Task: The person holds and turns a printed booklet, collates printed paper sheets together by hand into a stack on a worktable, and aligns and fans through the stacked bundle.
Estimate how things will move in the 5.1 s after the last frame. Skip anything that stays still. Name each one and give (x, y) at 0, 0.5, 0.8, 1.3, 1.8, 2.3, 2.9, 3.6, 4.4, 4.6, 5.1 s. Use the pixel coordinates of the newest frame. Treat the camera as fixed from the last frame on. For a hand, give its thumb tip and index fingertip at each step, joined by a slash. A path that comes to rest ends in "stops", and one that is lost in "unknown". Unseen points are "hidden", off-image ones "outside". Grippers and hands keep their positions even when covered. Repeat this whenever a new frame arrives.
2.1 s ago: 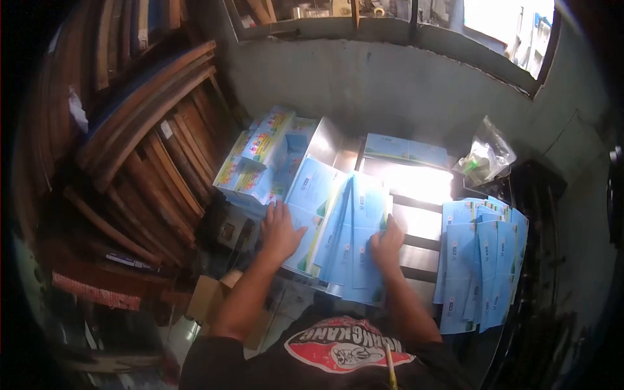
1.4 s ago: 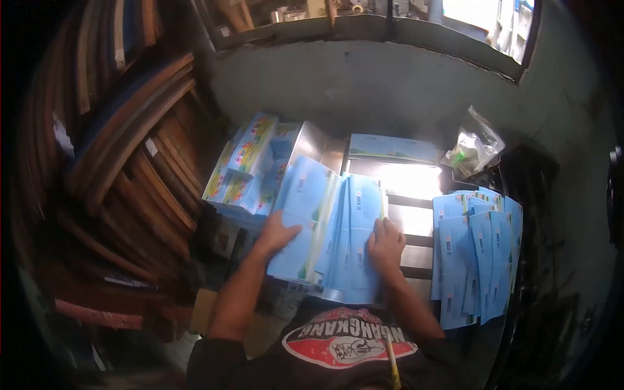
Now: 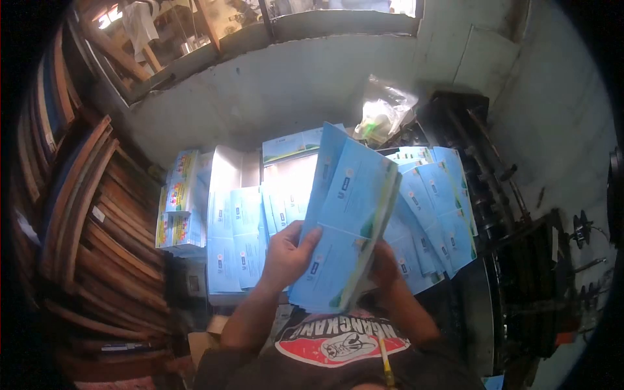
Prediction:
stack of blue printed sheets: (346, 224) (367, 231) (350, 232) (385, 236) (397, 238) (362, 235) (374, 234) (377, 232) (420, 238) (417, 241) (424, 240)
left hand: (314, 231)/(319, 229) (299, 234)/(283, 218) (314, 232)/(318, 239) (291, 222)/(293, 233) (234, 203)/(242, 209) (330, 235)/(331, 233) (301, 228)/(295, 227) (323, 235)/(310, 218) (392, 253)/(371, 220) (389, 245)/(373, 218) (334, 220)/(314, 185)
right hand: (371, 238)/(361, 232) (394, 232)/(382, 225) (377, 234)/(363, 232) (403, 238)/(385, 232) (417, 243)/(399, 235) (389, 239)/(378, 232) (398, 240)/(389, 228) (397, 239)/(388, 223) (435, 252)/(429, 231) stops

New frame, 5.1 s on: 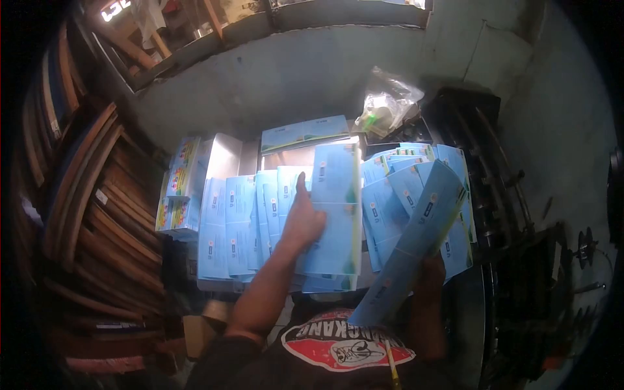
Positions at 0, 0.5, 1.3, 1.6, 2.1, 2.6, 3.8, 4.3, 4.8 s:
stack of blue printed sheets: (413, 244) (386, 233) (358, 241) (366, 237) (367, 236) (327, 238) (330, 227) (329, 232) (278, 230)
left hand: (321, 214)/(304, 177) (309, 242)/(296, 217) (260, 220)/(268, 225) (265, 217)/(266, 221) (239, 205)/(244, 206) (299, 235)/(305, 239) (257, 223)/(263, 231) (282, 226)/(275, 219) (218, 231)/(205, 222)
right hand: (424, 258)/(420, 232) (398, 249)/(392, 224) (366, 250)/(359, 230) (380, 246)/(370, 225) (381, 245)/(370, 225) (358, 243)/(344, 229) (342, 239)/(327, 229) (347, 232)/(352, 214) (329, 246)/(341, 218)

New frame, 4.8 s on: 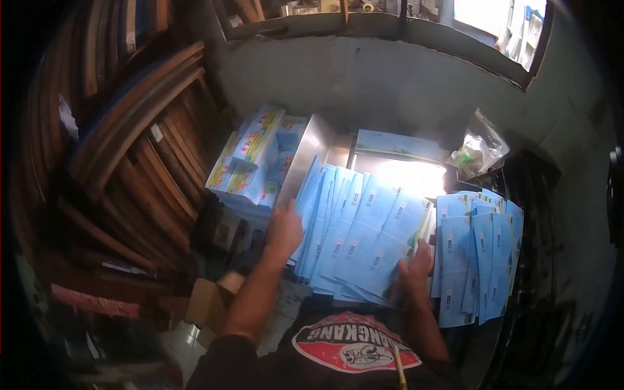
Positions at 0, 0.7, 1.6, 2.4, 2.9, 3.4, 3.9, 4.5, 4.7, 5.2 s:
stack of blue printed sheets: (363, 234) (379, 230) (398, 227) (377, 276) (369, 277) (372, 282) (372, 279) (373, 276) stops
left hand: (300, 215)/(287, 201) (360, 213)/(362, 222) (392, 214)/(403, 224) (375, 282)/(375, 265) (293, 242)/(314, 234) (322, 243)/(332, 248) (322, 243)/(336, 244) (306, 223)/(338, 241) stops
right hand: (401, 262)/(421, 240) (405, 252)/(425, 230) (426, 246)/(423, 222) (463, 244)/(450, 242) (455, 266)/(431, 253) (438, 265)/(440, 255) (416, 257)/(418, 253) (428, 251)/(433, 243) (426, 242)/(428, 228) (420, 251)/(418, 242)

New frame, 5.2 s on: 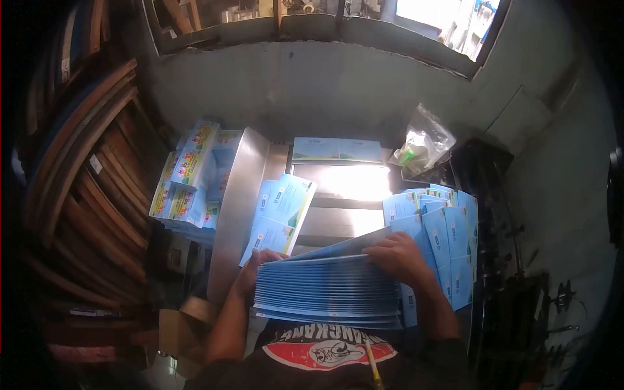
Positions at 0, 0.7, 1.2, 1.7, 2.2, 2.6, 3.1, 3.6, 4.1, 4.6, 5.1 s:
stack of blue printed sheets: (328, 288) (327, 293) (328, 295) (328, 305) (330, 306) (326, 303) (328, 305) (328, 307) (327, 300) (332, 295) (326, 279)
small bunch of blue printed sheets: (279, 218) (279, 218) (279, 218) (279, 218) (279, 218) (279, 218) (287, 224) (294, 210) (309, 192) hidden hidden
blue folded printed sheet: (336, 249) (330, 260) (331, 229) (329, 182) (314, 192) (316, 241) (323, 286) (316, 257) (321, 277) hidden hidden
left hand: (252, 248)/(281, 263) (263, 249)/(284, 257) (278, 270)/(292, 265) (289, 294)/(298, 285) (289, 294)/(296, 289) (276, 246)/(274, 242) (285, 227)/(259, 203) (288, 228)/(260, 203) (297, 205)/(295, 194) (319, 283)/(319, 271) (244, 253)/(271, 244)
right hand: (371, 261)/(368, 252) (395, 246)/(388, 237) (382, 217)/(376, 210) (368, 197)/(363, 197) (356, 204)/(351, 199) (344, 266)/(329, 239) (359, 302)/(340, 289) (368, 281)/(359, 275) (359, 294)/(350, 283) (389, 265)/(371, 277) (410, 263)/(389, 253)

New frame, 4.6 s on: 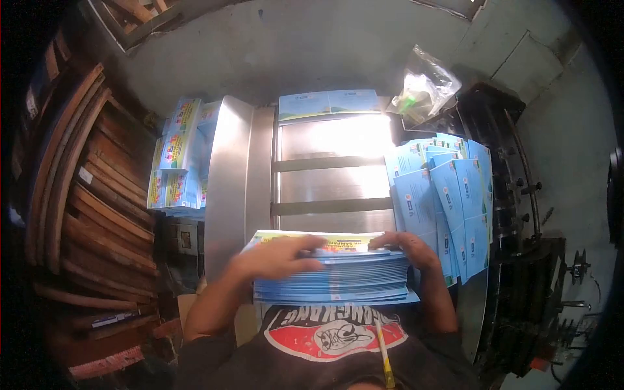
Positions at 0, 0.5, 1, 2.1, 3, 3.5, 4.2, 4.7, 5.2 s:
stack of blue printed sheets: (331, 271) (324, 253) (323, 240) (320, 252) (324, 261) (320, 258) (325, 259) (321, 254) (324, 269)
blue folded printed sheet: hidden hidden hidden hidden (294, 144) (305, 158) stops
left hand: (313, 261)/(315, 245) (231, 236)/(263, 218) (228, 233)/(261, 223) (254, 259)/(261, 237) (252, 262)/(265, 254) (273, 278)/(265, 251) (241, 252)/(258, 231) (251, 253)/(261, 239) (239, 266)/(263, 248)
right hand: (394, 233)/(375, 246) (418, 229)/(394, 216) (414, 223)/(390, 211) (361, 265)/(360, 260) (351, 137)/(338, 123) (343, 260)/(334, 198) (412, 232)/(393, 205) (363, 264)/(364, 254) (412, 251)/(391, 225)

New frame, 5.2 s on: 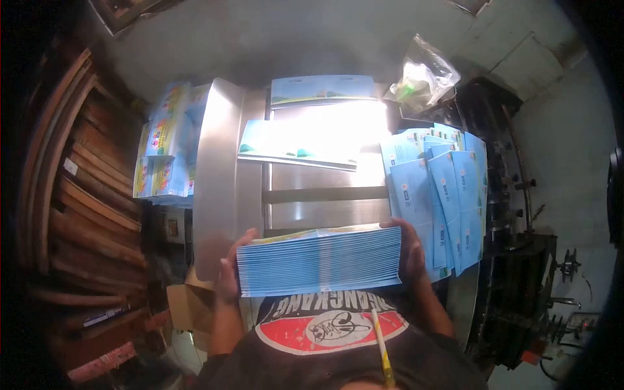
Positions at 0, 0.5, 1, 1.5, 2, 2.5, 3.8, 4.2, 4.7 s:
stack of blue printed sheets: (320, 261) (321, 261) (314, 238) (314, 234) (313, 235) (316, 251) (307, 247) (309, 249) (316, 249)
left hand: (230, 259)/(255, 239) (258, 293)/(246, 240) (268, 273)/(256, 251) (257, 271)/(249, 244) (270, 276)/(255, 251) (266, 260)/(253, 237) (264, 255)/(254, 241) (264, 253)/(253, 240) (268, 259)/(248, 235)
right hand: (411, 243)/(389, 216) (385, 291)/(393, 229) (370, 267)/(393, 218) (372, 266)/(386, 214) (363, 267)/(381, 215) (380, 247)/(388, 221) (337, 267)/(329, 218) (351, 262)/(347, 225) (364, 270)/(392, 218)

